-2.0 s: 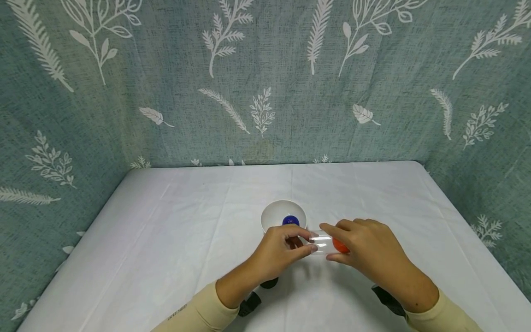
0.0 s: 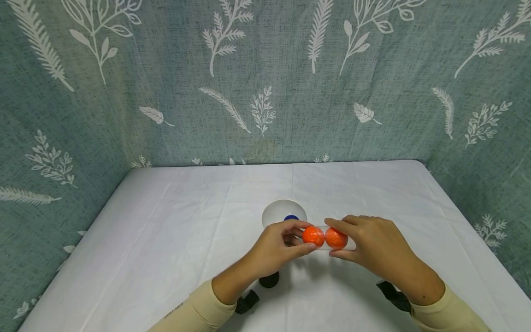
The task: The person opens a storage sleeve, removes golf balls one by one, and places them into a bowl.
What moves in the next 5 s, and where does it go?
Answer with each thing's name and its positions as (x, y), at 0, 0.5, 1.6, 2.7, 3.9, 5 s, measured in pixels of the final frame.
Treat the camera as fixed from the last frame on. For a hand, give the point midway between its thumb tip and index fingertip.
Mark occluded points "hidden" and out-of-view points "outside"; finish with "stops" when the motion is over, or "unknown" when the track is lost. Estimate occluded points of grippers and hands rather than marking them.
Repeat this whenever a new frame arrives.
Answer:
orange golf ball: (313, 237) (310, 235) (280, 216) (276, 220) stops
left hand: (308, 236) (305, 235) (276, 216) (272, 220) (274, 223) (288, 224)

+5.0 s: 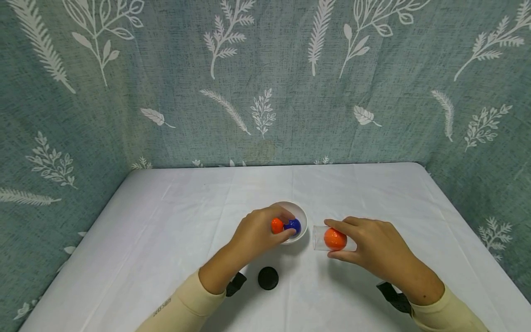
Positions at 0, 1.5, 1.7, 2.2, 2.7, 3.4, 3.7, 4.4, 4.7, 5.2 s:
orange golf ball: (335, 239) (331, 243) (326, 242) (323, 242) (323, 241) (320, 241) (319, 241) (314, 241) (314, 241) (298, 232)
left hand: (287, 226) (309, 244) (309, 243) (308, 242) (308, 241) (307, 241) (307, 241) (306, 244) (306, 243) (290, 233)

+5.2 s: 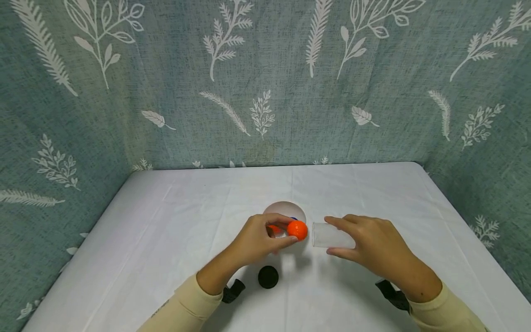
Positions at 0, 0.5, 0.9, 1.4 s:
clear plastic storage sleeve: (334, 235) (338, 227) (338, 211) (336, 211)
orange golf ball: (297, 231) (286, 227) stops
right hand: (319, 236) (321, 227) (325, 211) (322, 205)

